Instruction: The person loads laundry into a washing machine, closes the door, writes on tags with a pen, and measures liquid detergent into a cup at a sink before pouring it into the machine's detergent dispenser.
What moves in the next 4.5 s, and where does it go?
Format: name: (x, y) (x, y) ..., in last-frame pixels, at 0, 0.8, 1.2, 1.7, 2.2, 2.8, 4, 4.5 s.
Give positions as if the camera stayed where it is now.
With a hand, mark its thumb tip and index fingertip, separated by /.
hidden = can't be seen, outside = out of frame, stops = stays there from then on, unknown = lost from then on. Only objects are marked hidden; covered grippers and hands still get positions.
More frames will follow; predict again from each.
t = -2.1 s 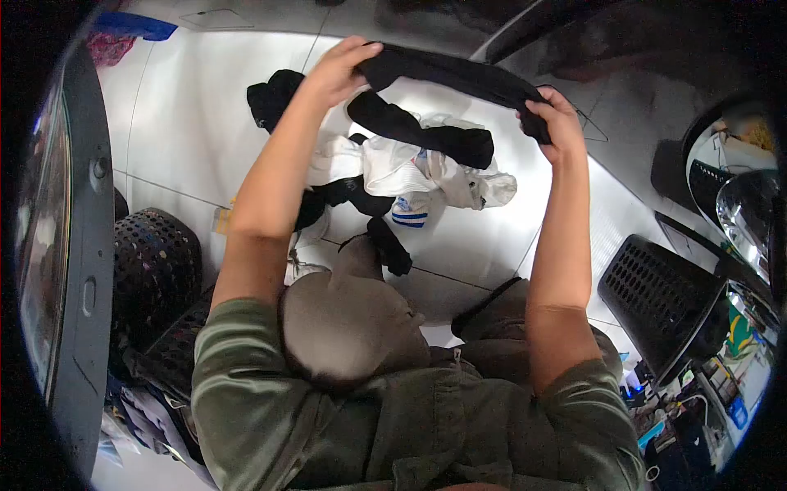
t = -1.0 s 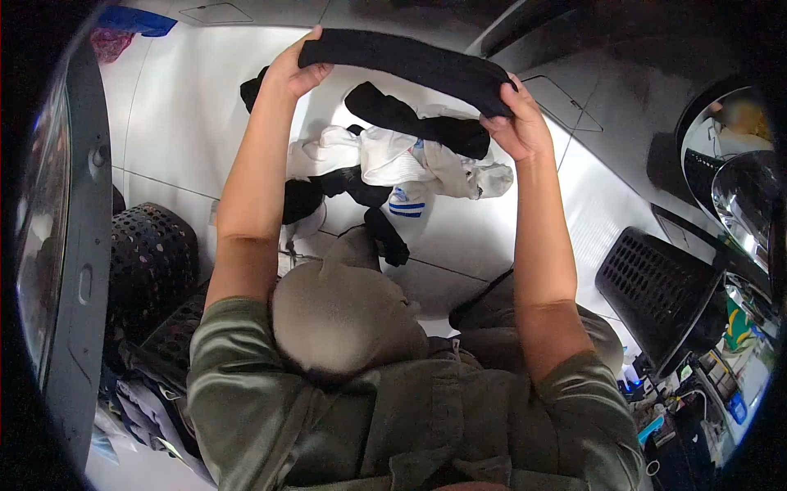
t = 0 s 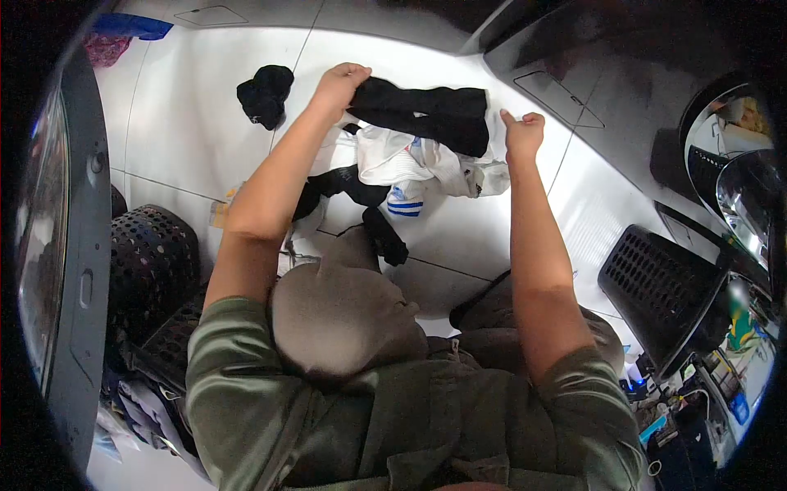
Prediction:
long black sock: (424, 99) (400, 93) (415, 94) (302, 51) stops
pair of short black socks: (264, 96) (264, 96) (264, 96) (270, 82) (345, 93) (238, 92) stops
left hand: (370, 71)/(368, 75) (382, 91)/(374, 93) (378, 90)/(371, 91) (271, 75)/(249, 68) (323, 53)/(362, 40) (274, 91)/(248, 67) (319, 83)/(307, 65) (400, 113)/(397, 92)
right hand: (505, 112)/(524, 117) (463, 107)/(463, 96) (496, 99)/(499, 90) (517, 122)/(534, 115) (383, 107)/(390, 76) (478, 107)/(484, 98) (493, 134)/(497, 132) (433, 108)/(434, 83)

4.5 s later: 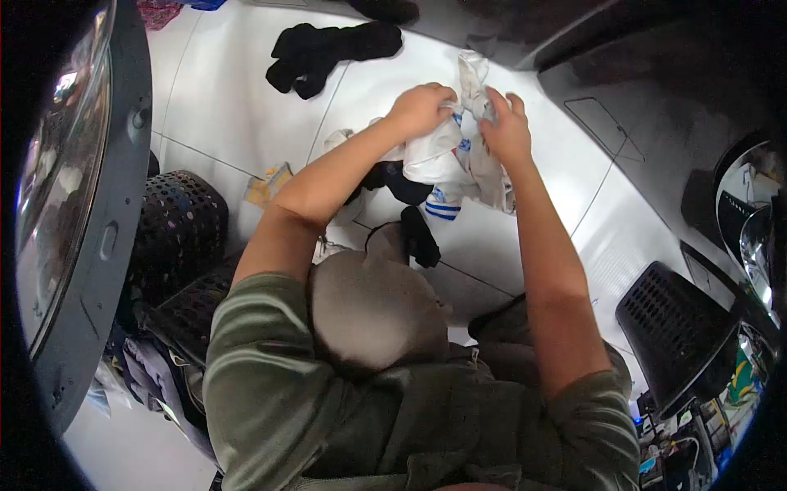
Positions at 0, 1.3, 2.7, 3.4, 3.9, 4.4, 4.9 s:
bunch of white socks with red stripes: (437, 145) (506, 151) (306, 51) (343, 75) (343, 75) hidden hidden
white socks with blue stripes: (444, 203) (444, 203) (460, 166) (471, 165) (323, 47) hidden hidden
bunch of black socks: (398, 182) (398, 182) (398, 182) (398, 182) (395, 162) (388, 106) (399, 81)
black ankle sock: (421, 237) (421, 237) (421, 237) (421, 237) (421, 237) (421, 237) (440, 178)
black ankle sock: (336, 193) (336, 193) (336, 193) (336, 193) (336, 193) (336, 193) (334, 139)
left hand: (453, 118)/(452, 98) (493, 151)/(506, 119) (246, 24)/(285, 1) (475, 166)/(464, 141) (356, 115)/(338, 94) (340, 87)/(327, 71) (335, 126)/(338, 118)
right hand: (485, 118)/(490, 94) (607, 144)/(588, 128) (512, 155)/(511, 150) (479, 165)/(482, 148) (425, 189)/(418, 174) (401, 151)/(412, 141) (443, 171)/(441, 171)

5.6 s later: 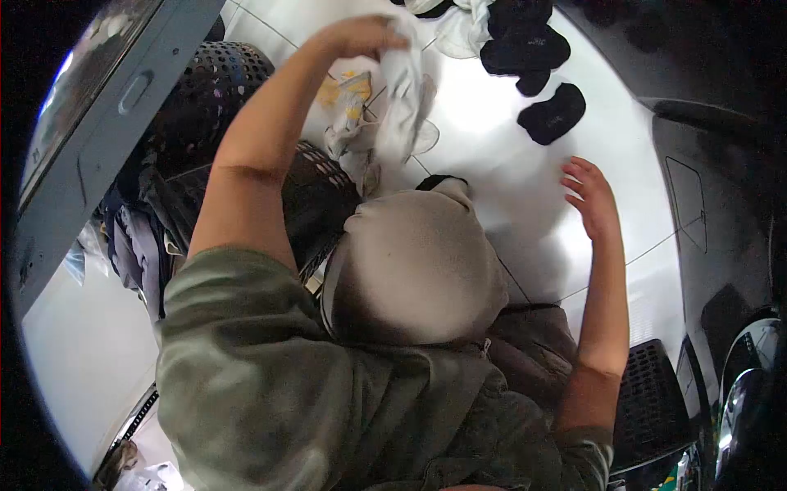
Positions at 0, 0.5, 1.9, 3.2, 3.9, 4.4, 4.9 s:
purple pen: hidden (617, 254) (588, 349) hidden hidden hidden hidden
left hand: (410, 45)/(408, 42) (305, 60)/(301, 58) outside unknown
right hand: (576, 168)/(571, 159) (609, 266)/(614, 257) (594, 350)/(593, 352) (729, 293)/(719, 283) unknown

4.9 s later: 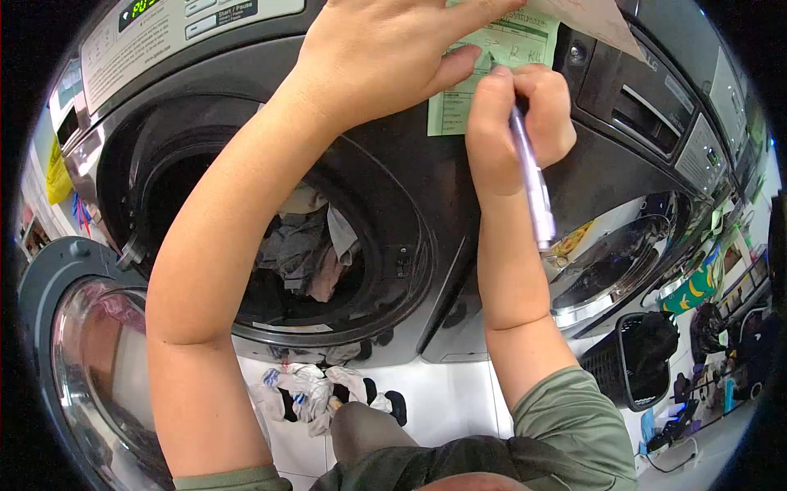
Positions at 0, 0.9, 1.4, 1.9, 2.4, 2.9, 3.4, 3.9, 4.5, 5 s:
purple pen: (526, 160) (538, 155) (540, 156) (542, 158) (538, 151) (536, 151) (534, 151) (546, 160) (543, 169) (540, 169)
right hand: (501, 68)/(510, 90) (512, 71)/(518, 95) (515, 73)/(521, 94) (520, 75)/(526, 93) (507, 61)/(514, 84) (506, 62)/(511, 84) (503, 62)/(509, 82) (520, 76)/(525, 94) (511, 82)/(521, 100) (511, 80)/(518, 102)

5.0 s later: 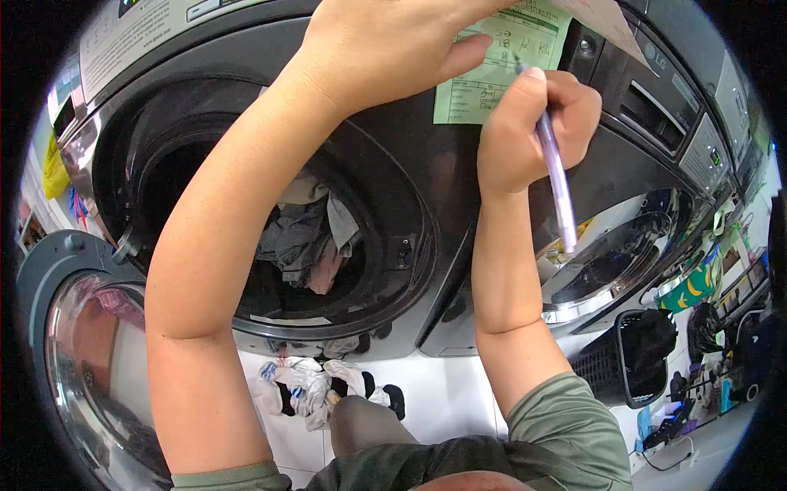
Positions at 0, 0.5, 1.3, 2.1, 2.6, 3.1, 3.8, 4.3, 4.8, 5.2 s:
white socks with blue stripes: (287, 378) (287, 378) (287, 378) (287, 378) (287, 378) (287, 378) (288, 385) (312, 386) (219, 163) hidden
purple pen: (552, 160) (535, 132) (552, 160) (559, 157) hidden hidden (443, 397) (471, 407) stops
white paper tag with red writing: (606, 22) (606, 22) (606, 22) (608, 28) hidden hidden hidden hidden (553, 91) (553, 91)
right hand: (524, 69)/(531, 91) (502, 49)/(519, 61) (520, 71)/(527, 88) (540, 76)/(551, 94) unknown

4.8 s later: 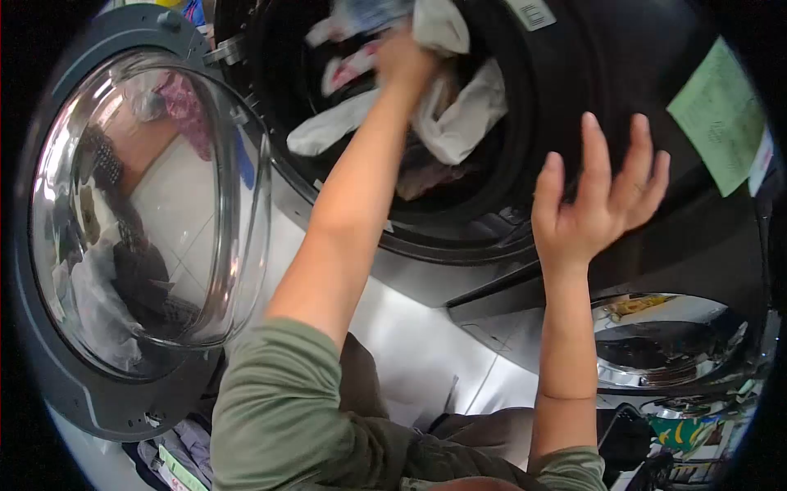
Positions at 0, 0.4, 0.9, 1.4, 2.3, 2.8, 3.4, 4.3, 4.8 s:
round washing machine door: (141, 221) (141, 221) (141, 221) (141, 221) (141, 221) (141, 221) (141, 221) (360, 123) (353, 109)
left hand: (441, 64)/(417, 35) (495, 115)/(489, 100) (481, 110)/(471, 68) (508, 130)/(505, 107) (401, 142)/(379, 117) (475, 145)/(485, 158) (141, 460)/(108, 448) (512, 257)/(489, 257) (508, 207)/(483, 204)
right hand: (557, 157)/(579, 120) (538, 144)/(558, 114) (539, 144)/(559, 120) (535, 144)/(558, 122) (533, 141)/(552, 126) (533, 140)/(549, 126) (542, 156)/(554, 149) (459, 379)/(464, 378) (448, 382)/(447, 383)

